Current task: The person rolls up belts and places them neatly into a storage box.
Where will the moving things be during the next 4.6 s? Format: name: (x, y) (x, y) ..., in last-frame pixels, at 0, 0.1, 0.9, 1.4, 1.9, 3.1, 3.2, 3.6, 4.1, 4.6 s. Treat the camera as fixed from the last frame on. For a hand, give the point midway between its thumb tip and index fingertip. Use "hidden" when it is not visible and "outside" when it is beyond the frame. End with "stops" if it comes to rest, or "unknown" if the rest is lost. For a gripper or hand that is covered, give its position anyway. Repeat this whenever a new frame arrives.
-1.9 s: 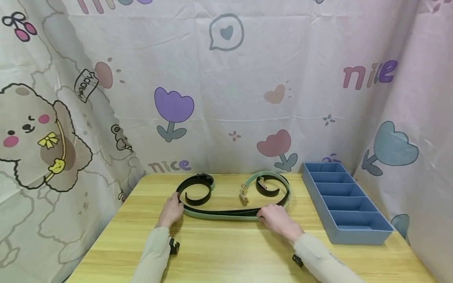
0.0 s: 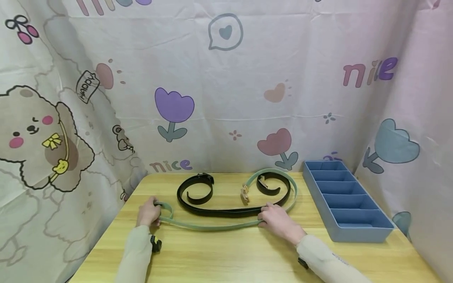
mint green belt with gold buckle: (230, 228) (233, 230) (241, 247) (255, 249) (259, 251) (270, 267) (270, 267) (314, 245) (298, 234) (299, 233)
left hand: (154, 206) (158, 212) (185, 216) (209, 223) (220, 224) (227, 225) (228, 225) (230, 227) (223, 229) (226, 233)
right hand: (258, 227) (259, 226) (248, 246) (258, 235) (255, 235) (234, 255) (234, 253) (243, 240) (238, 229) (229, 240)

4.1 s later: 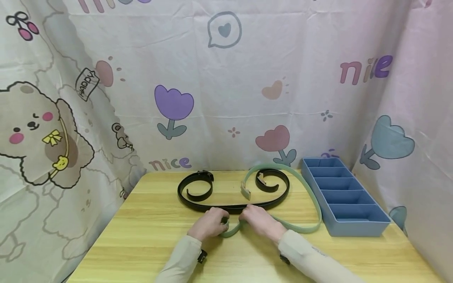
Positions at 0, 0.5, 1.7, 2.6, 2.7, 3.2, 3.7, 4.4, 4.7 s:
mint green belt with gold buckle: (297, 229) (298, 228) (311, 235) (305, 231) (305, 231) (304, 227) stops
left hand: (223, 225) (226, 229) (229, 232) (226, 233) (226, 233) (225, 233) (227, 233) stops
right hand: (238, 224) (229, 236) (229, 231) stops

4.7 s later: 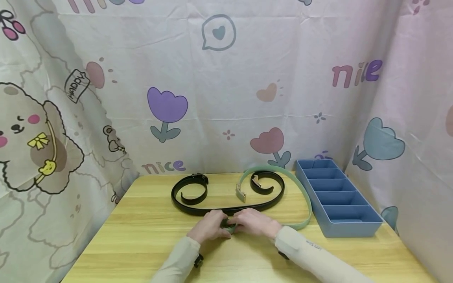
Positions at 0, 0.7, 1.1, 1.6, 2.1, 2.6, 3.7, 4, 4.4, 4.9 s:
mint green belt with gold buckle: (299, 226) (295, 224) (294, 220) (292, 219) (289, 216) (285, 214) (234, 224) stops
right hand: (226, 233) (229, 232) (229, 232) (229, 233) (230, 233) (229, 232) (231, 233) (233, 232) (233, 234) (234, 236)

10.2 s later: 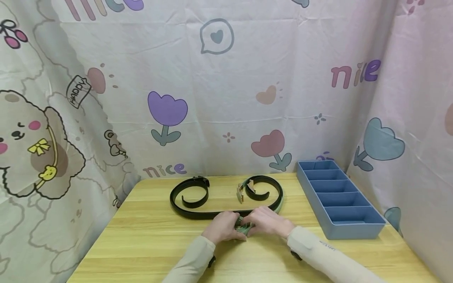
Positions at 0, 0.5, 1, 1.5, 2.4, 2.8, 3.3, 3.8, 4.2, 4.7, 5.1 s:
mint green belt with gold buckle: (243, 228) (244, 228) (243, 228) (243, 228) (246, 230) (247, 231) (247, 232) (247, 233) (247, 236) (248, 236) (243, 232)
right hand: (240, 234) (238, 200) (236, 197) (235, 196) (264, 178) (261, 185) (263, 184) (269, 171) (282, 177) (274, 183) (238, 212)

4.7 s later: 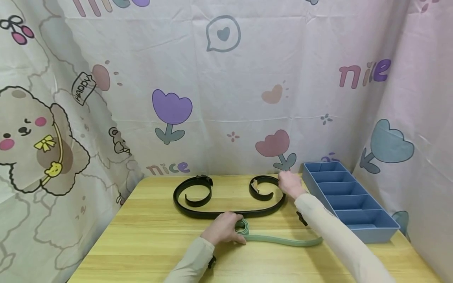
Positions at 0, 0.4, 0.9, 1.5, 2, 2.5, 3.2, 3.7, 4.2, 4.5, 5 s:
mint green belt with gold buckle: (251, 237) (246, 232) (242, 231) (238, 232) (237, 231) (236, 231) (239, 234) stops
left hand: (240, 233) (239, 238) (239, 236) (234, 238) (233, 240) (232, 242) (234, 238) stops
right hand: (278, 183) (241, 212) (240, 239) (238, 242) (236, 243) (234, 245) (234, 241) (237, 243) (238, 241) stops

